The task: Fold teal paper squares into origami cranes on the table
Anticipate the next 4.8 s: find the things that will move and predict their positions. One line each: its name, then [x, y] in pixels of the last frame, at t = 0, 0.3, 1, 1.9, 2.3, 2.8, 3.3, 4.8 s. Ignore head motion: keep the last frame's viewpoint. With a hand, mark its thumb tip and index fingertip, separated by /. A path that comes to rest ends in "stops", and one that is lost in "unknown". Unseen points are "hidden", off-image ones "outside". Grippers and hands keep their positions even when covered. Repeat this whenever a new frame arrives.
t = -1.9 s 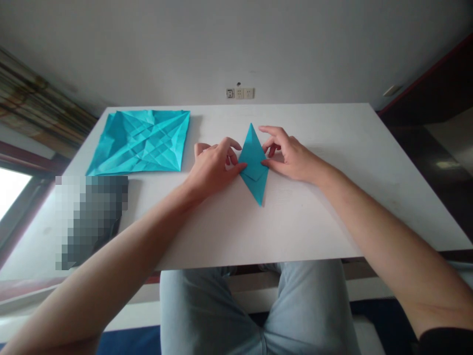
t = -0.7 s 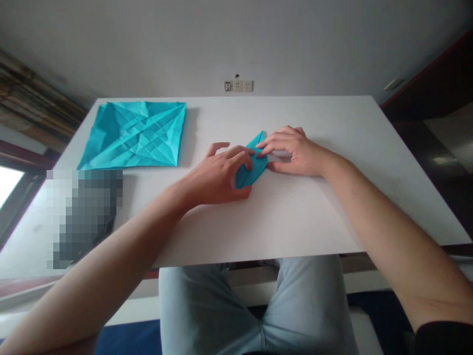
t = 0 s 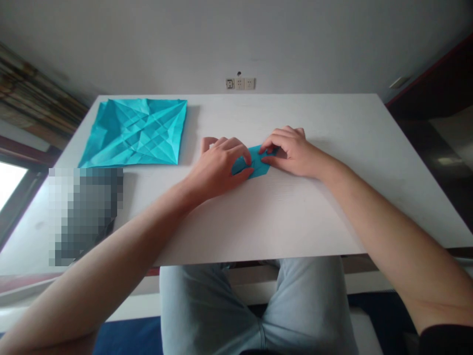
left hand: [249, 167]/[248, 165] [250, 167]/[254, 165] [245, 165]/[258, 167] [255, 180]/[253, 173] [251, 176]/[260, 166] [253, 176]/[262, 167] [254, 172]/[257, 161] [255, 178]/[259, 174]
right hand: [262, 158]/[263, 155] [267, 153]/[266, 146] [267, 157]/[268, 150] [276, 164]/[267, 162] [268, 167]/[265, 163] [265, 167]/[267, 164] [257, 159]/[259, 151] [263, 162]/[268, 159]

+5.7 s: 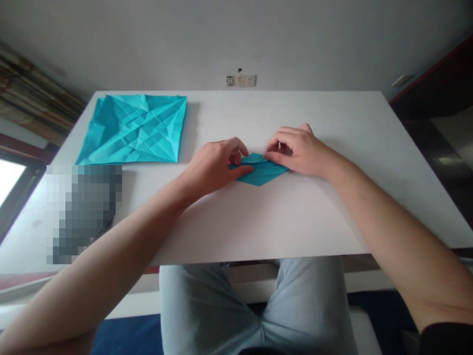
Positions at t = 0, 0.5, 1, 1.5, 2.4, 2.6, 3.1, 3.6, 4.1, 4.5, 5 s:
folded teal origami piece: [259, 170] [260, 173] [259, 175] [262, 154] [262, 157] [261, 159] [258, 168] [257, 163] [257, 162] [258, 166] [261, 171]
left hand: [248, 169]/[245, 160] [250, 168]/[250, 164] [250, 167]/[249, 164] [255, 160]/[244, 156] [250, 160]/[254, 158] [243, 160]/[250, 160] [250, 180]/[251, 173] [250, 172]/[249, 172] [247, 169]/[245, 153] [250, 170]/[251, 162] [253, 175]/[256, 171]
right hand: [263, 156]/[270, 156] [263, 158]/[272, 158] [264, 170]/[277, 164] [268, 152]/[275, 145] [261, 153]/[265, 155] [260, 160]/[263, 156] [264, 174]/[265, 171] [260, 172]/[263, 172] [258, 164]/[259, 153] [260, 158]/[260, 158] [263, 167]/[262, 167]

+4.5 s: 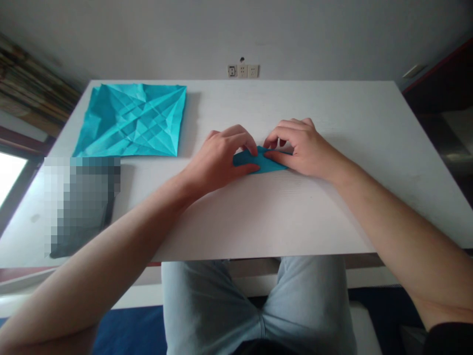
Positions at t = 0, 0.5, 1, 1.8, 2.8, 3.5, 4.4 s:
folded teal origami piece: [262, 161] [265, 166] [272, 171] [271, 170] [266, 163] [259, 117] [246, 121]
left hand: [253, 165]/[255, 156] [257, 170]/[260, 166] [259, 175]/[262, 173] [260, 170]/[263, 171] [257, 160]/[259, 158] [257, 141]/[249, 128] [275, 147]/[270, 144]
right hand: [264, 153]/[264, 152] [268, 162]/[266, 162] [270, 165]/[270, 158] [268, 170]/[274, 163] [264, 161]/[266, 157] [286, 118]/[301, 115] [268, 145]/[267, 135]

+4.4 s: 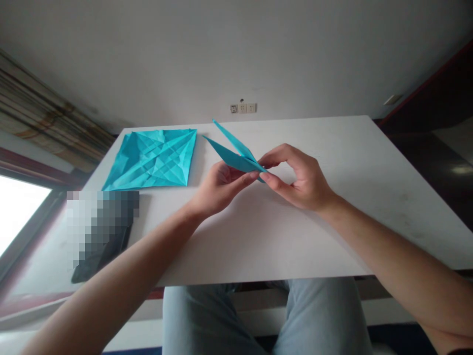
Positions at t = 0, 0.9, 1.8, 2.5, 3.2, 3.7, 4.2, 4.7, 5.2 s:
folded teal origami piece: [242, 160] [240, 158] [257, 184] [262, 199] [260, 190] [255, 175] [249, 175] [258, 177] [257, 170]
left hand: [266, 179]/[263, 175] [261, 175]/[260, 165] [272, 189]/[256, 195] [279, 201]/[252, 206] [274, 192]/[255, 199] [263, 169]/[256, 183] [250, 162]/[231, 148] [253, 169]/[253, 168] [261, 169]/[251, 174]
right hand: [260, 177]/[259, 169] [259, 177]/[259, 175] [252, 174]/[272, 181] [258, 163]/[268, 174] [254, 179]/[262, 185] [272, 149]/[267, 145] [262, 187]/[251, 179] [261, 176]/[262, 172] [255, 181]/[259, 170]

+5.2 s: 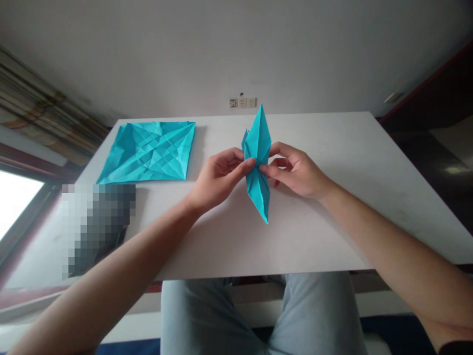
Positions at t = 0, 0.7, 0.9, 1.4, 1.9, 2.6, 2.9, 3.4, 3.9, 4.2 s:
folded teal origami piece: [258, 165] [259, 157] [258, 158] [257, 161] [260, 164] [256, 172] [252, 156] [266, 165] [265, 158] [266, 158]
left hand: [263, 163]/[251, 169] [262, 164]/[240, 156] [261, 162]/[248, 159] [262, 169]/[258, 142] [262, 167]/[252, 162] [262, 162]/[252, 161] [247, 144]/[236, 151] [269, 180]/[254, 173] [263, 167]/[245, 159] [266, 170]/[249, 163]
right hand: [255, 176]/[259, 165] [257, 169]/[272, 154] [261, 163]/[264, 156] [261, 167]/[255, 146] [260, 168]/[258, 164] [252, 179]/[267, 181] [256, 171]/[267, 171] [268, 155]/[277, 157] [261, 181]/[268, 161] [258, 179]/[266, 161]

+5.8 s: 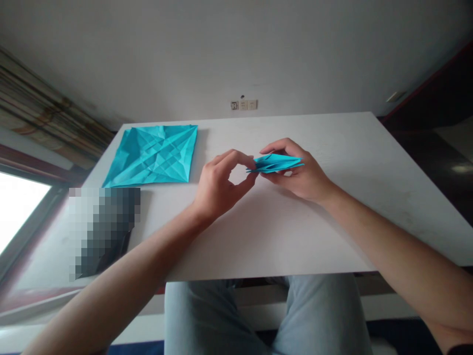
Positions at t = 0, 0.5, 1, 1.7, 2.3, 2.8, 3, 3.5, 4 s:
folded teal origami piece: [275, 163] [269, 152] [261, 160] [258, 180] [256, 180] [263, 161] [263, 161] [261, 146] [260, 158]
left hand: [254, 172]/[254, 170] [267, 171]/[248, 164] [265, 167]/[249, 154] [265, 166]/[249, 169] [263, 165]/[250, 159] [267, 177]/[252, 163] [268, 177]/[256, 166] [260, 165]/[255, 162] [266, 167]/[251, 165]
right hand: [258, 176]/[261, 156] [260, 176]/[273, 158] [254, 179]/[271, 172] [257, 181]/[274, 184] [255, 183]/[269, 182] [262, 165]/[272, 148] [263, 166]/[272, 149] [268, 163]/[266, 159] [261, 168]/[266, 161]

